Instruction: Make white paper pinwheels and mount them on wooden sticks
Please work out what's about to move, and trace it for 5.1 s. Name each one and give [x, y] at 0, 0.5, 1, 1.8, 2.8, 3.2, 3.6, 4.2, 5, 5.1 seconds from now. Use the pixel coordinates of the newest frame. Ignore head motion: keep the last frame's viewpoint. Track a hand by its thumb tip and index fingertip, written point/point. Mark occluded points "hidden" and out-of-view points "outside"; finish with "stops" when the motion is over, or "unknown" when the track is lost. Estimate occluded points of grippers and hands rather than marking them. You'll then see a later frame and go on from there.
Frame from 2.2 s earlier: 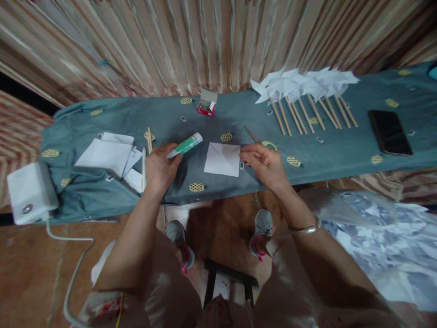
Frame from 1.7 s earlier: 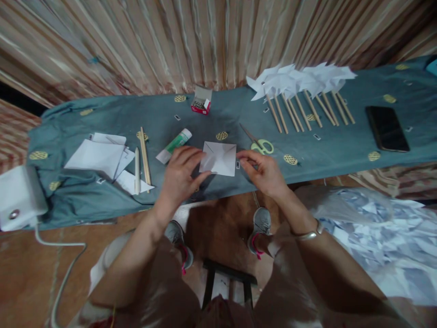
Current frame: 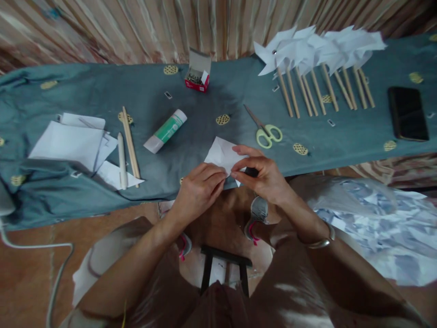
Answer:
left hand: [224, 181]/[228, 180] [223, 181]/[229, 176] [224, 177]/[228, 177] [224, 178]/[229, 177] [224, 177]/[231, 177] [223, 177]/[229, 175] [225, 176]/[229, 175] [213, 171]/[218, 171] [223, 183]/[225, 179] [220, 181]/[222, 177]
right hand: [232, 175]/[231, 175] [233, 170]/[231, 172] [232, 170]/[231, 172] [233, 171]/[232, 172] [234, 171]/[224, 167] [233, 174]/[223, 169] [242, 166]/[229, 155] [241, 166]/[232, 157] [236, 173]/[228, 164] [236, 173]/[229, 164]

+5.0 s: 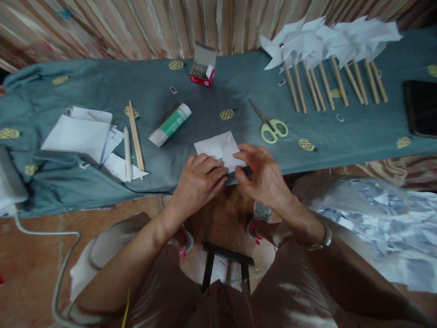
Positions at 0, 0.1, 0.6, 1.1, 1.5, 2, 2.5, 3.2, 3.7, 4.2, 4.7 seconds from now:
left hand: [226, 176]/[228, 173] [223, 174]/[225, 171] [210, 161]/[211, 163] [213, 158]/[212, 162] [214, 158]/[212, 162] [212, 159]/[211, 163] [215, 162]/[218, 164] [219, 167]/[217, 164] [226, 173]/[224, 164] [226, 173]/[229, 169] [216, 173]/[221, 174]
right hand: [239, 167]/[231, 158] [239, 167]/[232, 158] [238, 168]/[229, 161] [238, 170]/[229, 163] [237, 170]/[228, 163] [231, 170]/[217, 159] [229, 171]/[213, 161] [240, 165]/[229, 147] [240, 168]/[231, 153] [243, 172]/[232, 156] [241, 175]/[233, 174]

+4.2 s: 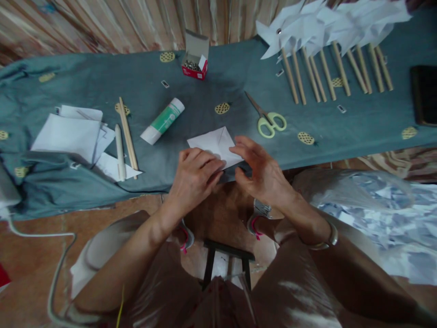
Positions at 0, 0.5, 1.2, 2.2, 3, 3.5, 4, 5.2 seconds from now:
left hand: [222, 171]/[225, 166] [212, 171]/[217, 171] [214, 173]/[218, 170] [216, 166]/[220, 166] [213, 168]/[220, 167] [211, 169]/[218, 169] [212, 171]/[219, 170] [210, 169]/[218, 164]
right hand: [239, 168]/[228, 152] [238, 171]/[229, 171] [230, 172]/[223, 170] [233, 171]/[223, 170] [233, 170]/[226, 163] [231, 170]/[224, 165] [223, 162]/[220, 163] [220, 156]/[218, 159]

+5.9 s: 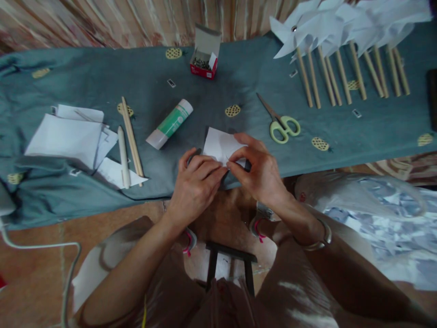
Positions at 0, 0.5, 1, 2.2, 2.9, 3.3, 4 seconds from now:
white pinwheel paper square: [222, 152] [223, 151] [222, 152] [223, 152] [224, 154] [222, 157] [228, 162]
left hand: [223, 176]/[228, 171] [223, 175]/[229, 173] [222, 175]/[230, 173] [216, 168]/[221, 168] [225, 177]/[229, 174] [227, 180]/[228, 173] [222, 182]/[224, 180]
right hand: [231, 164]/[227, 164] [231, 162]/[224, 160] [230, 164]/[221, 164] [246, 155]/[235, 141] [248, 167]/[238, 158] [245, 176]/[233, 168] [244, 180]/[234, 175]

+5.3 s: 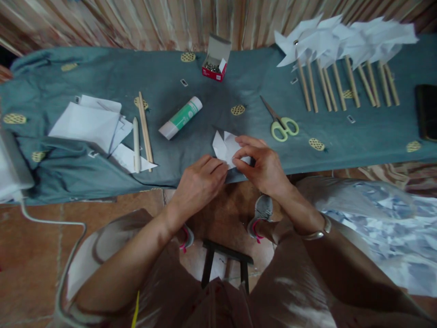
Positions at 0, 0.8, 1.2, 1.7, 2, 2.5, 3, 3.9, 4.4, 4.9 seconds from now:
right hand: [236, 159]/[233, 162] [237, 158]/[233, 162] [235, 159]/[233, 159] [233, 158]/[231, 157] [236, 159]/[228, 160] [235, 162]/[225, 162] [248, 158]/[234, 152] [250, 159]/[239, 150] [251, 169]/[242, 157] [248, 171]/[244, 172]

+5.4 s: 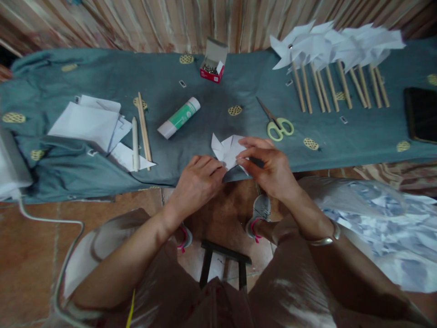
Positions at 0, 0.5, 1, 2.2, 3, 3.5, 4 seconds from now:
right hand: [239, 161]/[236, 163] [235, 159]/[234, 162] [234, 158]/[232, 162] [234, 159]/[230, 157] [231, 158]/[230, 158] [232, 159]/[227, 158] [234, 165]/[224, 159]

